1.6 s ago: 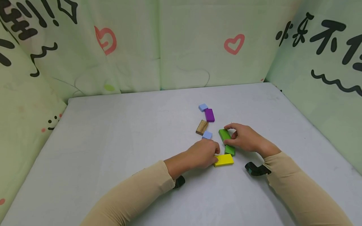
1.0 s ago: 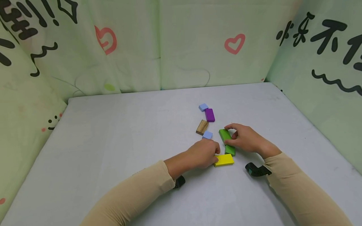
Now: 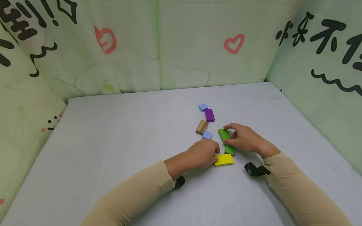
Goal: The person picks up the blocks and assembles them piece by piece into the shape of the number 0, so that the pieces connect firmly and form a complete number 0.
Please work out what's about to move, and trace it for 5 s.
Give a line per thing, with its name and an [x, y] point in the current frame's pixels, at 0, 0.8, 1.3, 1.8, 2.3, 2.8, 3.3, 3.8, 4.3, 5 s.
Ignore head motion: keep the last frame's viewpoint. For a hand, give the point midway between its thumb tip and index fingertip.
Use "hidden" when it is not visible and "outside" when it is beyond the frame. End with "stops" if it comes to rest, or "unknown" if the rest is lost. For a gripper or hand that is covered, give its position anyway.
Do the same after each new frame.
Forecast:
left hand: [222, 156] [222, 156] [222, 156] [222, 156] [222, 156] [222, 156] [221, 151] [212, 136] [209, 129] [209, 126]
right hand: [228, 135] [227, 135] [227, 135] [230, 134] [230, 141] stops

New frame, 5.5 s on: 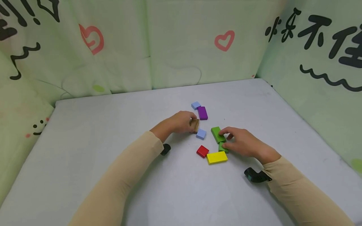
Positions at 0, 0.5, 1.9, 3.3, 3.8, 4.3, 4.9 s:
natural wood rectangular block: [195, 126] [190, 130] [194, 141] [199, 132] [198, 132] stops
light blue square block: [201, 134] [201, 134] [203, 133] [207, 128] stops
left hand: [199, 124] [194, 128] [199, 140] [203, 131] [201, 131] stops

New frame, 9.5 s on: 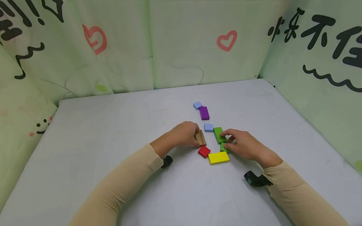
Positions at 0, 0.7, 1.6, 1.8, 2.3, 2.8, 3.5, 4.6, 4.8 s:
left hand: [204, 138] [204, 138] [208, 143] stops
right hand: [226, 141] [226, 140] [226, 140] [226, 140] [224, 139] [218, 128] [212, 125] [214, 121] [214, 120]

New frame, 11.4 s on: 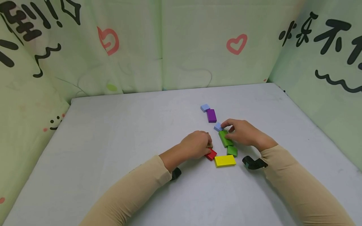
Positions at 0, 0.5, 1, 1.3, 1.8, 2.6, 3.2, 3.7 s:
left hand: [215, 148] [215, 147] [216, 130] [211, 114] [210, 109] [212, 109] [209, 111] [208, 115]

